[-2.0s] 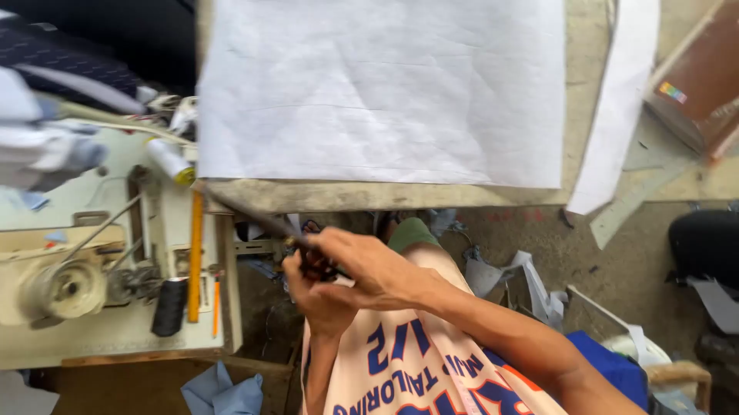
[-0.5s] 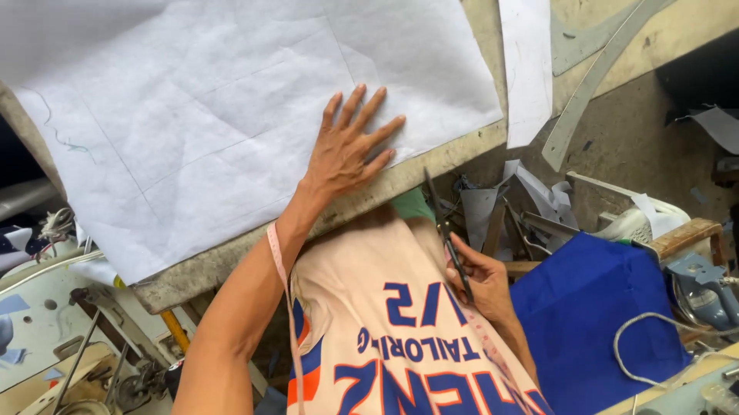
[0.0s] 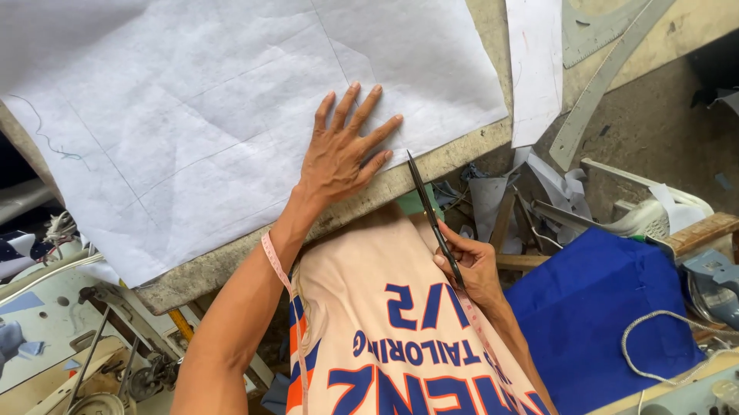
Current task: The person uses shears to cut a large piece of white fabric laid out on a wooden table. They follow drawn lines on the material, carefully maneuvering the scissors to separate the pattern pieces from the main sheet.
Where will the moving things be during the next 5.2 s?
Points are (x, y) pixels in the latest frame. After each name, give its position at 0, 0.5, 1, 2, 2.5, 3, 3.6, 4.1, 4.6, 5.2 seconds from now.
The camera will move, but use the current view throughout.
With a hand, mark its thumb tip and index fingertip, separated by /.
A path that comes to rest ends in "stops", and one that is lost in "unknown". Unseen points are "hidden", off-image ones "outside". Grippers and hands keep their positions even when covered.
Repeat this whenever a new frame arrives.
black tailor's shears: (432, 214) (430, 210) (430, 209) (427, 201) (426, 197) (425, 190) (419, 176) (425, 177) (448, 155) (459, 139)
left hand: (391, 152)/(403, 118) (392, 149)/(403, 114) (393, 148)/(402, 113) (397, 150)/(379, 94) (397, 151)/(379, 94) (399, 152)/(377, 93) (398, 152)/(379, 92) (390, 159)/(354, 120) (387, 159)/(352, 123) (381, 134)/(346, 119)
right hand: (436, 258)/(440, 224) (433, 257)/(439, 219) (433, 255)/(439, 218) (429, 247)/(436, 210) (428, 243)/(434, 206) (428, 236)/(434, 198) (421, 221)/(428, 184) (433, 223)/(435, 188) (480, 191)/(465, 157) (495, 166)/(468, 137)

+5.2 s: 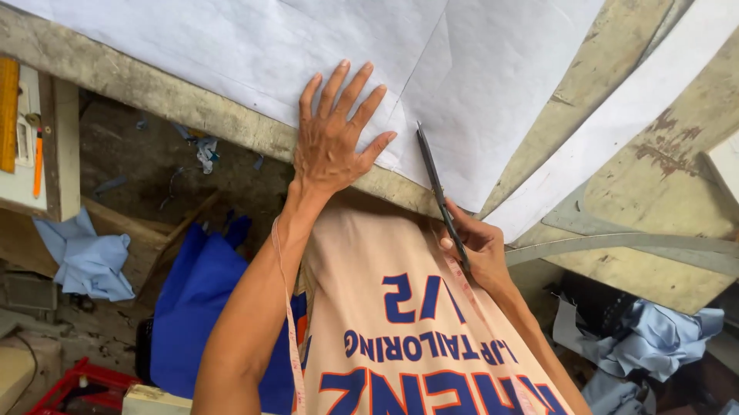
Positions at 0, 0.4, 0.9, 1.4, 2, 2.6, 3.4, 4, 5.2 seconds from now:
black tailor's shears: (440, 195) (437, 192) (431, 189) (433, 187) (434, 181) (435, 175) (435, 165) (437, 162) (476, 128)
left hand: (396, 130)/(384, 87) (399, 130)/(387, 86) (399, 130)/(386, 85) (400, 130)/(386, 85) (401, 131)/(385, 86) (400, 133)/(385, 85) (400, 132)/(385, 87) (399, 133)/(385, 87) (404, 120)/(299, 90)
right hand: (443, 240)/(447, 199) (437, 236)/(443, 197) (425, 235)/(437, 197) (428, 234)/(438, 197) (431, 229)/(441, 190) (433, 222)/(441, 184) (434, 214)/(440, 173) (437, 211)/(441, 171) (510, 169)/(489, 133)

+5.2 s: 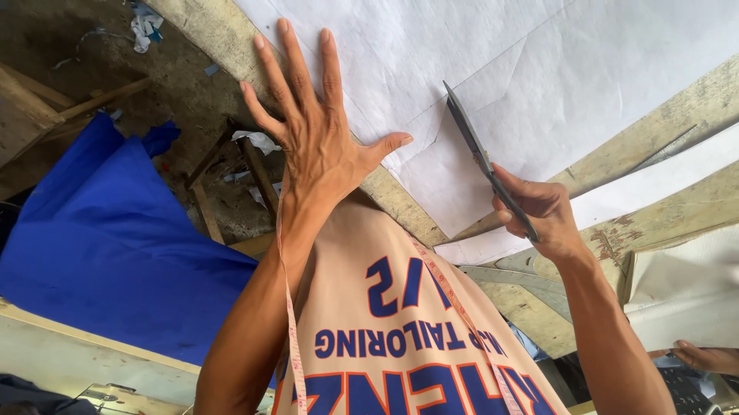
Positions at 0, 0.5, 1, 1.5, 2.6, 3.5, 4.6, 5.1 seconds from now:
black tailor's shears: (484, 161) (480, 156) (479, 154) (477, 153) (471, 135) (458, 109) (438, 63) (426, 30)
left hand: (425, 126)/(324, 35) (424, 128)/(325, 34) (418, 132)/(325, 33) (420, 131)/(324, 32) (417, 132)/(323, 32) (419, 133)/(323, 31) (415, 141)/(328, 38) (416, 143)/(331, 41)
right hand: (498, 216)/(493, 171) (494, 212)/(490, 165) (492, 212)/(488, 164) (490, 210)/(487, 163) (486, 193)/(482, 145) (474, 172)/(470, 118) (455, 130)/(451, 72) (448, 101)/(441, 37)

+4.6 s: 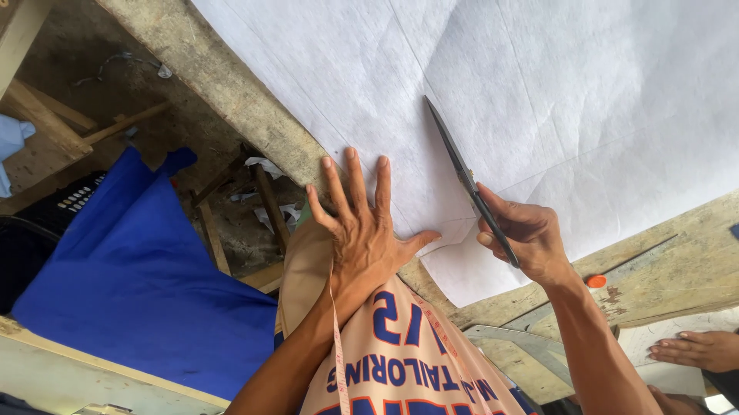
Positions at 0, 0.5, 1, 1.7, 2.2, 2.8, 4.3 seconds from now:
black tailor's shears: (469, 181) (464, 160) (455, 140) (450, 133) (448, 125) (439, 106) (411, 44)
left hand: (441, 233)/(382, 159) (441, 235)/(383, 160) (440, 234)/(384, 160) (345, 101)/(296, 52) (353, 59)/outside (349, 52)/outside (343, 47)/outside
right hand: (480, 239)/(479, 189) (478, 220)/(476, 169) (469, 206)/(468, 151) (467, 198)/(462, 143) (463, 192)/(460, 135) (457, 175)/(453, 116) (433, 122)/(428, 55)

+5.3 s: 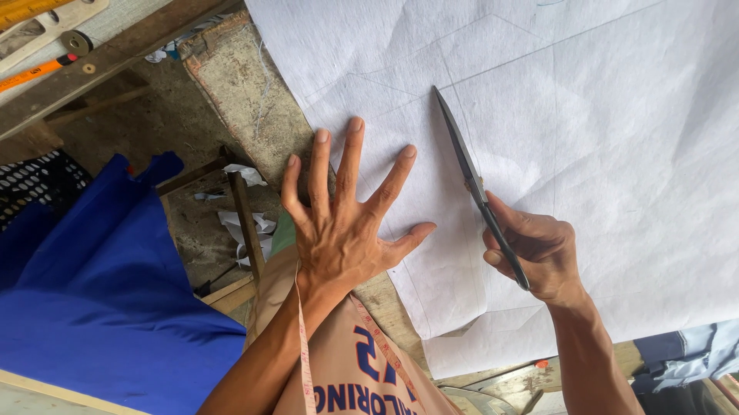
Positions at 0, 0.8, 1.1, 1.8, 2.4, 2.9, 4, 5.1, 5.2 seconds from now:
black tailor's shears: (477, 187) (499, 169) (518, 156) (522, 149) (527, 145) (523, 139) (480, 105) (431, 72) (414, 76)
left hand: (438, 219)/(409, 149) (435, 218)/(410, 152) (434, 219)/(409, 151) (432, 220)/(409, 153) (429, 222)/(409, 152) (431, 221)/(410, 153) (426, 219)/(409, 150) (425, 231)/(396, 150) (421, 232)/(393, 152)
right hand: (484, 258)/(490, 199) (525, 233)/(514, 177) (560, 212)/(534, 160) (566, 222)/(547, 150) (574, 218)/(553, 144) (569, 211)/(545, 138) (541, 182)/(505, 100) (499, 147)/(463, 72) (474, 142)/(439, 83)

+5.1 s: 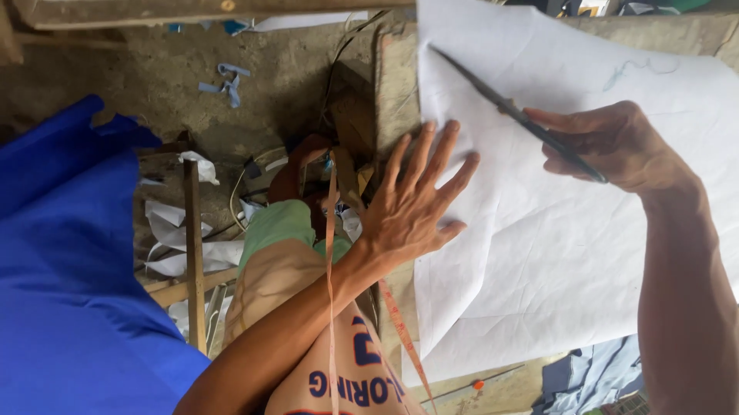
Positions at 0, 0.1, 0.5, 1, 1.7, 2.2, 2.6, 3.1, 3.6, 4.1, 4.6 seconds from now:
black tailor's shears: (510, 108) (504, 106) (485, 125) (456, 351) (361, 336) (352, 299) (365, 290) (373, 290) (378, 295) (376, 296) (383, 299)
small white fabric pattern piece: (456, 213) (456, 213) (441, 235) (384, 254) (407, 224) (405, 214) (410, 221) stops
left hand: (464, 226)/(479, 152) (460, 227)/(476, 154) (435, 245)/(458, 190) (404, 259)/(423, 235) (408, 265)/(430, 241) (398, 263)/(424, 250) (399, 263)/(424, 251) (399, 268)/(424, 255) stops
right hand: (547, 168)/(532, 115) (537, 159)/(520, 116) (510, 192)/(507, 149) (424, 382)/(453, 351) (326, 363)/(356, 344) (316, 332)/(343, 311) (327, 316)/(357, 299) (336, 319)/(365, 299) (342, 328)/(368, 302) (340, 325)/(367, 305) (349, 328)/(375, 305)

